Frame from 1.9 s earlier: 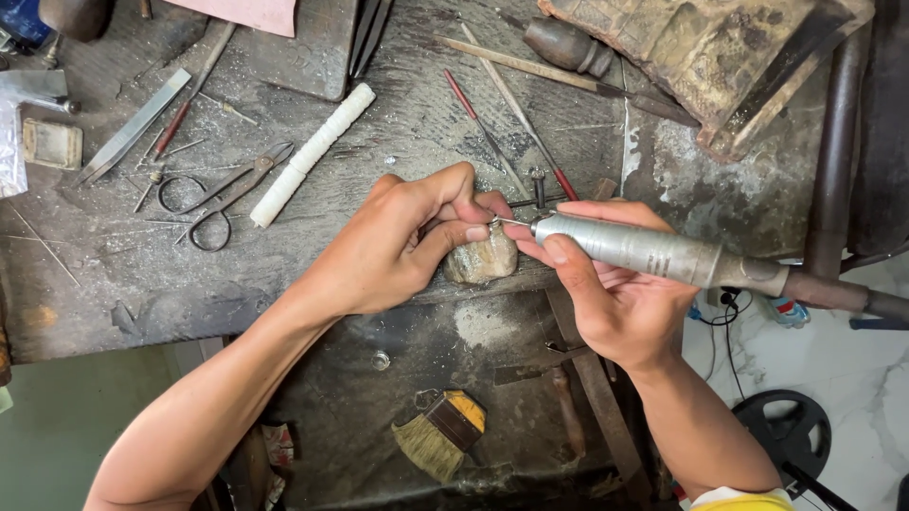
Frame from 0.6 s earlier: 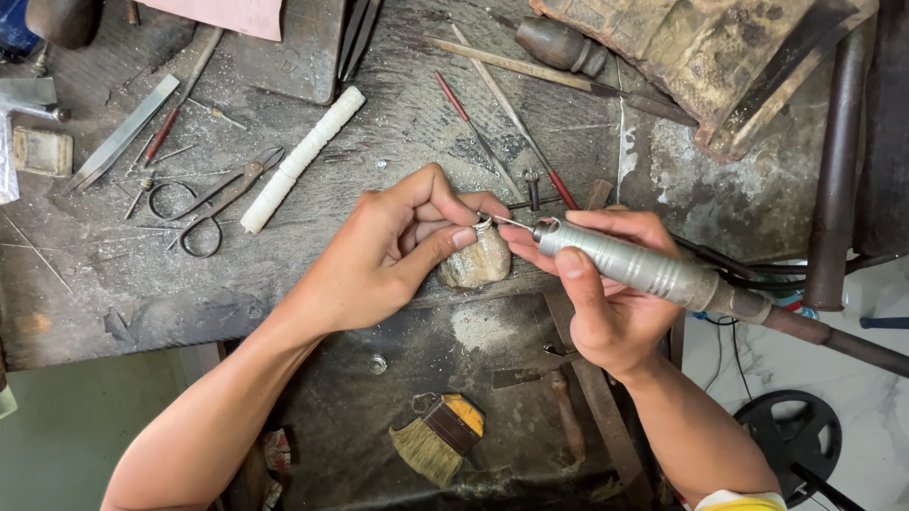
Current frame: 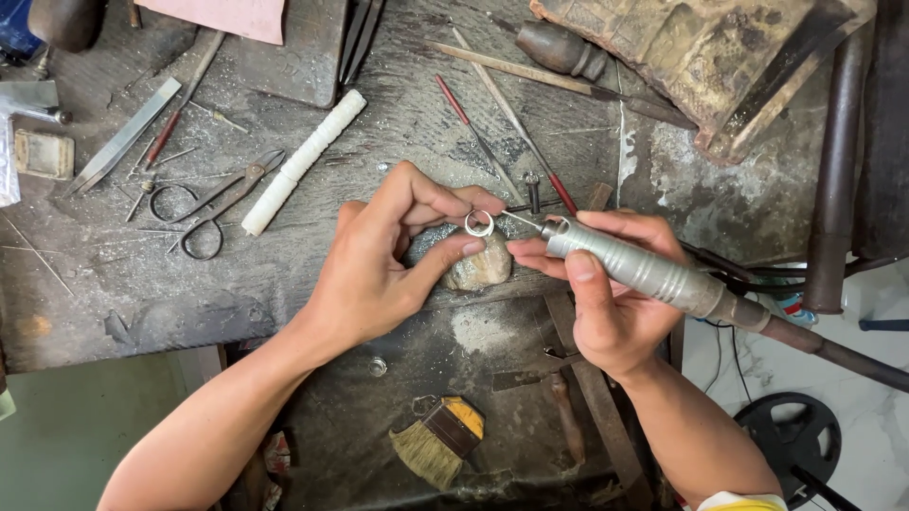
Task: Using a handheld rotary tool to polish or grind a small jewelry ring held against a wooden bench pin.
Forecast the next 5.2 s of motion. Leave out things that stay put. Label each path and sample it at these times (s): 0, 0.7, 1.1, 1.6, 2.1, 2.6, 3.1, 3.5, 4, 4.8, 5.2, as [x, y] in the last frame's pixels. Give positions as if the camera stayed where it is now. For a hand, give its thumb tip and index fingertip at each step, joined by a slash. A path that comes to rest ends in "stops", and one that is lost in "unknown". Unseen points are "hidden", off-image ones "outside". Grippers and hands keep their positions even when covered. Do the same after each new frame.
silver rotary tool handpiece: [646, 270] [647, 266] [643, 266] [638, 267] [635, 267] stops
left hand: [480, 242]/[454, 218] [493, 256]/[478, 232] [496, 256]/[476, 199] [497, 256]/[474, 199] [466, 225]/[481, 206] [451, 201]/[482, 199] [475, 233]/[495, 189] stops

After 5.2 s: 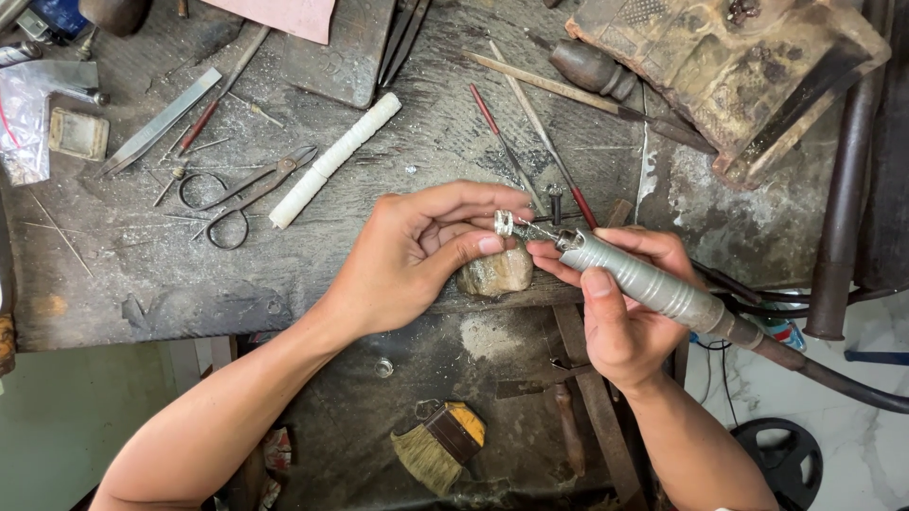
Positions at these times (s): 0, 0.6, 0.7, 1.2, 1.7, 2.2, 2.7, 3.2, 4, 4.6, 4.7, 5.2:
silver rotary tool handpiece: [649, 284] [648, 284] [648, 284] [648, 284] [649, 285] [649, 285] [647, 284] [646, 286] [645, 285] [645, 286] [646, 284] [653, 266]
small silver ring: [503, 223] [504, 223] [503, 223] [502, 222] [504, 223] [501, 212] [500, 210] [496, 205] [499, 215] [502, 227] [504, 225] [483, 227]
left hand: [502, 244]/[525, 198] [503, 252]/[514, 208] [504, 252]/[515, 207] [504, 248]/[513, 207] [501, 242]/[511, 208] [491, 220]/[514, 193] [487, 214]/[518, 195] [488, 218]/[516, 197] [495, 235]/[517, 194] [505, 250]/[522, 213] [505, 256]/[518, 184] [485, 248]/[490, 210]
right hand: [592, 271]/[605, 240] [592, 270]/[605, 242] [592, 271]/[605, 241] [590, 272]/[604, 241] [592, 272]/[606, 242] [592, 274]/[606, 244] [591, 272]/[605, 243] [591, 273]/[603, 244] [592, 275]/[605, 243] [589, 275]/[602, 243] [590, 270]/[605, 243] [591, 254]/[606, 222]

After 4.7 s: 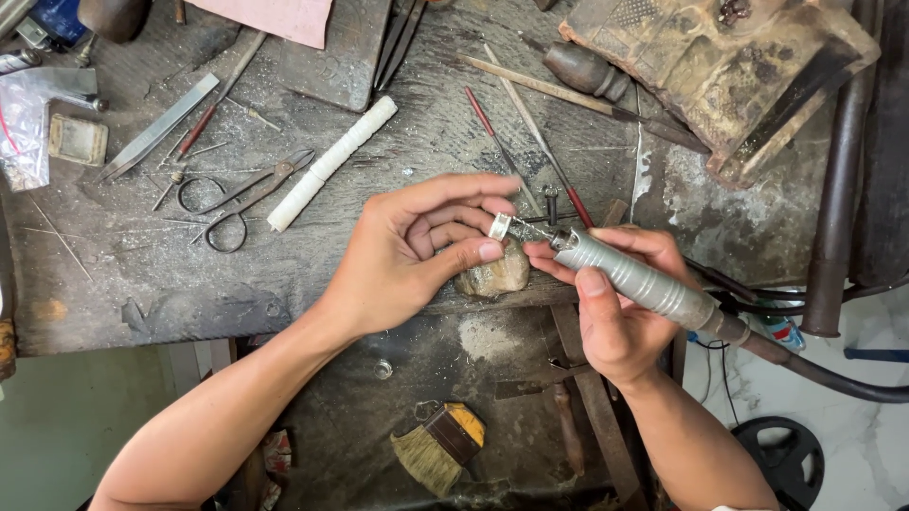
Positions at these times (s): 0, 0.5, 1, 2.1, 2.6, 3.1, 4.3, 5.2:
silver rotary tool handpiece: [641, 282] [648, 265] [645, 261] [643, 264] [642, 271] [623, 294] [629, 295] [642, 276]
small silver ring: [500, 226] [479, 228] [403, 243] [403, 243] [403, 243] [403, 243] [403, 243] [490, 216]
white wax stick: [332, 163] [332, 163] [332, 163] [332, 163] [372, 159] [476, 249] [216, 125] [216, 125]
left hand: [501, 256]/[513, 185] [481, 249]/[485, 212] [458, 356]/[458, 361] [452, 362]/[501, 349] [377, 180]/[358, 159] [472, 260]/[482, 238] [394, 249]/[390, 209] [509, 233]/[504, 207]
right hand: [585, 270]/[600, 242] [586, 253]/[601, 222] [590, 246]/[602, 221] [586, 252]/[596, 223] [583, 259]/[597, 231] [577, 288]/[588, 251] [577, 288]/[588, 251] [590, 266]/[601, 233]

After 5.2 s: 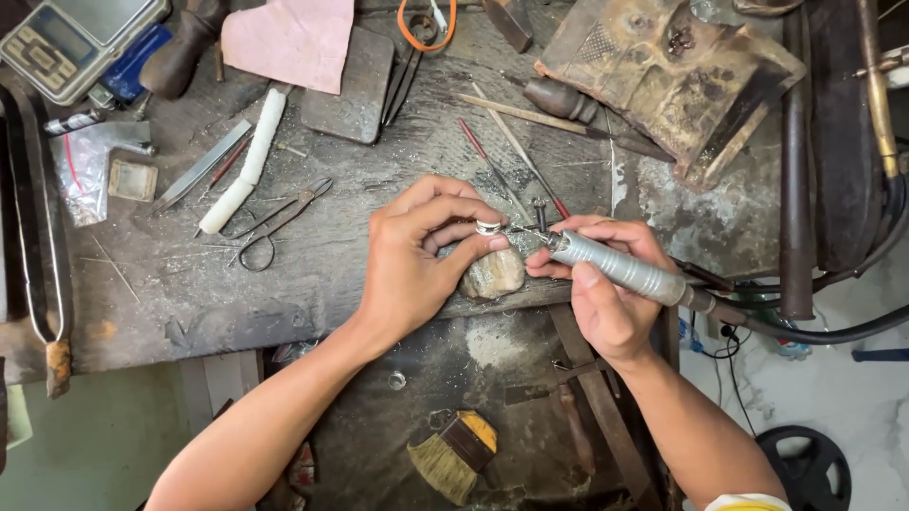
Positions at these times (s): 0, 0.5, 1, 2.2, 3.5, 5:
silver rotary tool handpiece: [625, 271] [624, 266] [624, 266] [639, 249] [626, 270] [627, 273]
small silver ring: [487, 227] [486, 227] [484, 227] [493, 245] [500, 240] [500, 238]
left hand: [504, 241]/[499, 218] [505, 240]/[497, 221] [507, 240]/[497, 222] [506, 261]/[499, 245] [494, 247]/[480, 252] [494, 249]/[484, 249]
right hand: [578, 266]/[586, 237] [576, 263]/[582, 234] [575, 264]/[581, 232] [602, 248]/[614, 225] [574, 261]/[592, 242] [571, 261]/[592, 243]

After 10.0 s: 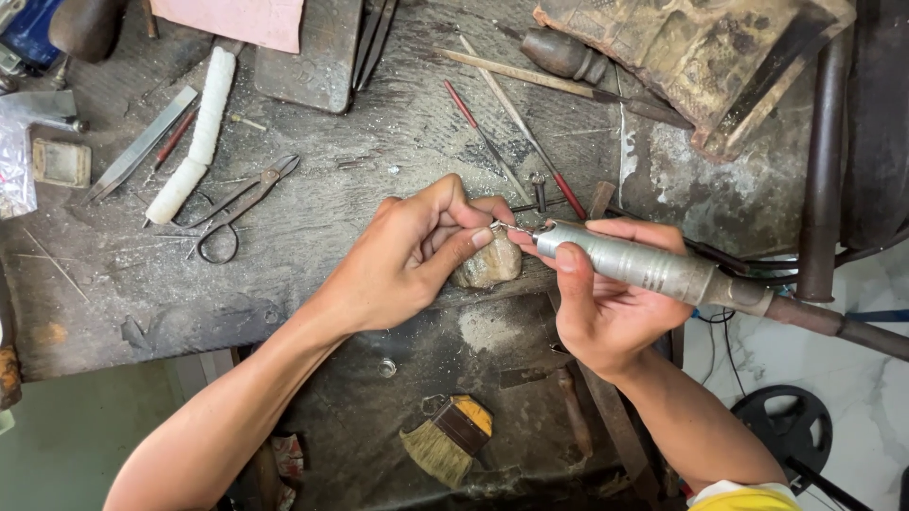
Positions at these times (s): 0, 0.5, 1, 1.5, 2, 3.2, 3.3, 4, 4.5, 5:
right hand: [562, 247]/[602, 231] [561, 250]/[600, 232] [558, 247]/[593, 228] [553, 251]/[585, 229] [552, 252]/[587, 226] [552, 251]/[584, 227] [553, 251]/[585, 227] [569, 266]/[604, 234] [562, 261]/[591, 233] [561, 266]/[594, 237]

